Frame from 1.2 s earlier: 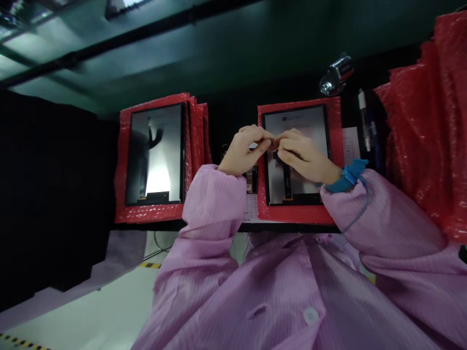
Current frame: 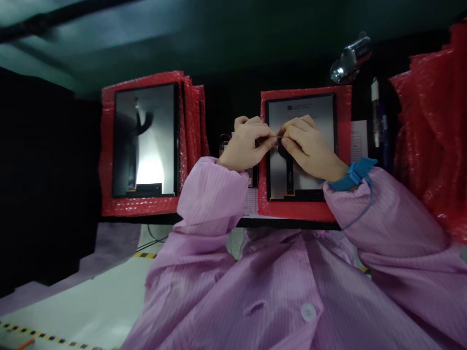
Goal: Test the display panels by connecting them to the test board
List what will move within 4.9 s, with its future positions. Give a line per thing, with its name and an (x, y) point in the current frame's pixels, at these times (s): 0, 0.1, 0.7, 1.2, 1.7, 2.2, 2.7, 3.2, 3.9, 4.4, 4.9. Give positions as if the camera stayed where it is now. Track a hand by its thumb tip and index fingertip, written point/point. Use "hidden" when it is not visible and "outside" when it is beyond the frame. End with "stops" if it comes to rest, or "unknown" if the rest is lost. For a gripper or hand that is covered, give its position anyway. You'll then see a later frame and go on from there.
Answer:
display panel with flex cable: (301, 148) (302, 148) (302, 147) (303, 148) (303, 149) (306, 149) (310, 156) (309, 154) (312, 149) (312, 155) hidden
left hand: (274, 139)/(271, 148) (275, 140)/(271, 148) (281, 139)/(272, 146) (246, 163)/(243, 153) (262, 192)/(263, 181) (272, 187)/(261, 168) (275, 185)/(263, 166) (276, 184)/(265, 167) (291, 187)/(286, 172) (290, 188)/(285, 171) (231, 146)/(253, 122)
right hand: (282, 139)/(277, 145) (281, 139)/(278, 145) (281, 140)/(278, 146) (296, 124)/(284, 125) (295, 126)/(301, 101) (299, 128)/(305, 99) (327, 128)/(334, 101) (336, 174)/(344, 145) (329, 168)/(337, 139) unknown

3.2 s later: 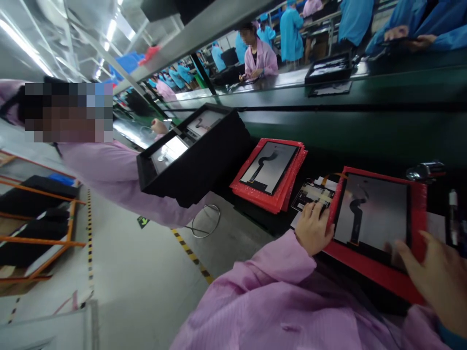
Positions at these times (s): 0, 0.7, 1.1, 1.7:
left hand: (335, 225)/(330, 210) (347, 236)/(346, 224) (347, 235)/(345, 222) (330, 183)/(342, 178)

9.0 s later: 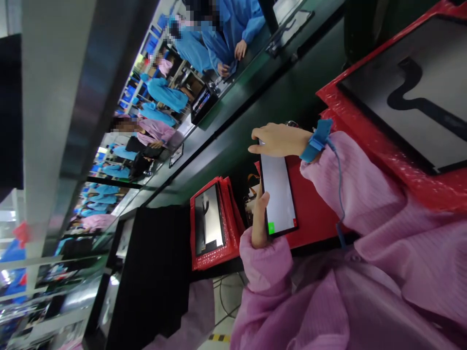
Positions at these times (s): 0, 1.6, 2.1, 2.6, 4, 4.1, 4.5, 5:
display panel with flex cable: (277, 193) (307, 181) (304, 184) (299, 188) stops
red bubble wrap sleeve: (310, 204) (310, 204) (310, 204) (310, 204) (310, 204) (310, 204) (310, 204) (304, 189)
test board's orange ribbon cable: (252, 177) (252, 177) (252, 177) hidden (259, 188) (250, 183) (248, 177) (248, 177)
left hand: (262, 191)/(271, 180) (286, 228)/(282, 210) (284, 226)/(273, 207) (255, 189)/(258, 182) (265, 190)/(264, 198) (248, 185)/(253, 188) (278, 198)/(263, 180) (293, 204)/(265, 185)
right hand: (249, 147)/(253, 140) (293, 139)/(288, 116) (298, 149)/(290, 138) (271, 176)/(273, 180) unknown

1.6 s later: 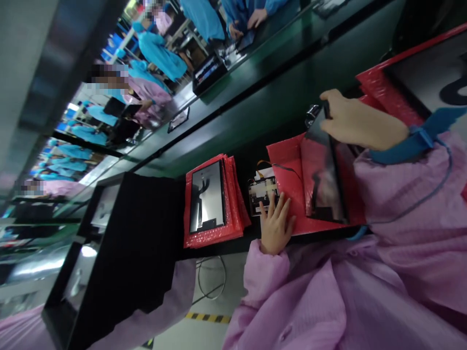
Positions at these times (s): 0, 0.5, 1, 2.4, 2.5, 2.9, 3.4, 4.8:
display panel with flex cable: (325, 170) (316, 175) (313, 177) (313, 177) (313, 177) (316, 175) (316, 175) (206, 195)
red bubble wrap sleeve: (303, 185) (303, 185) (303, 185) (303, 185) (303, 185) (303, 185) (318, 178) (208, 200)
test board's orange ribbon cable: (262, 162) (262, 162) hidden (269, 172) (260, 166) (261, 159) stops
left hand: (291, 216)/(290, 197) (289, 214)/(282, 193) (272, 169)/(273, 164) (277, 174)/(273, 182) (260, 166)/(263, 171) (291, 184)/(279, 162) (303, 192)/(277, 169) (192, 208)/(188, 209)
right hand: (323, 122)/(322, 96) (319, 137)/(311, 124) (286, 161)/(286, 165) unknown

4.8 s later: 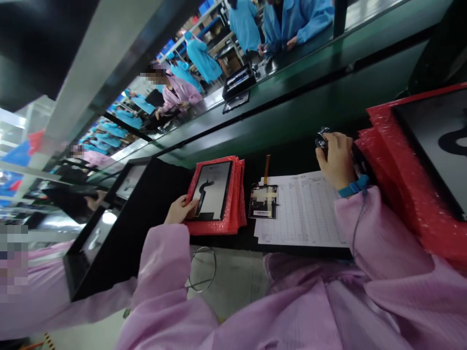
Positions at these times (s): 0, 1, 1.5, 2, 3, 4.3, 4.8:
left hand: (199, 198)/(195, 198) (197, 228)/(181, 220) (275, 250)/(276, 236) (323, 260)/(321, 261) (307, 273)/(309, 263) (318, 271)/(316, 265) (316, 271)/(313, 256)
right hand: (318, 149)/(321, 135) (317, 148)/(319, 131) (277, 188)/(273, 188) (280, 228)/(274, 232) (272, 227)/(270, 228) (277, 226)/(273, 222) (277, 225)/(273, 222)

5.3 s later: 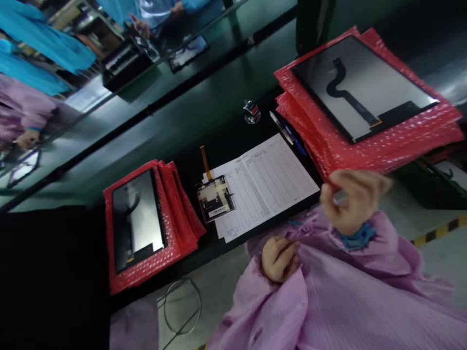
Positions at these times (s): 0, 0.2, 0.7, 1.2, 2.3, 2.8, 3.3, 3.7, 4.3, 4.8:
display panel with flex cable: (358, 87) (358, 87) (336, 135) (266, 175) (256, 174) (253, 176) (255, 171) (257, 171) (261, 175) (261, 175)
red bubble wrap sleeve: (359, 97) (359, 97) (339, 145) (269, 182) (259, 181) (255, 181) (259, 177) (260, 176) (262, 180) (262, 180)
blue pen: (294, 137) (294, 137) (294, 137) (294, 137) (297, 162) (321, 185) (293, 185) (288, 188) (428, 137) (457, 63)
blue pen cap: hidden hidden hidden hidden (287, 184) (270, 238) (253, 208) (252, 208) (249, 212) (249, 212)
right hand: (317, 186)/(321, 178) (340, 159)/(345, 146) (308, 202)/(303, 199) (300, 191)/(300, 177) (284, 172)/(287, 175) (306, 192)/(304, 202) (266, 186)/(280, 194) (264, 190)/(278, 197) (390, 131)/(397, 131) (385, 95)/(399, 101)

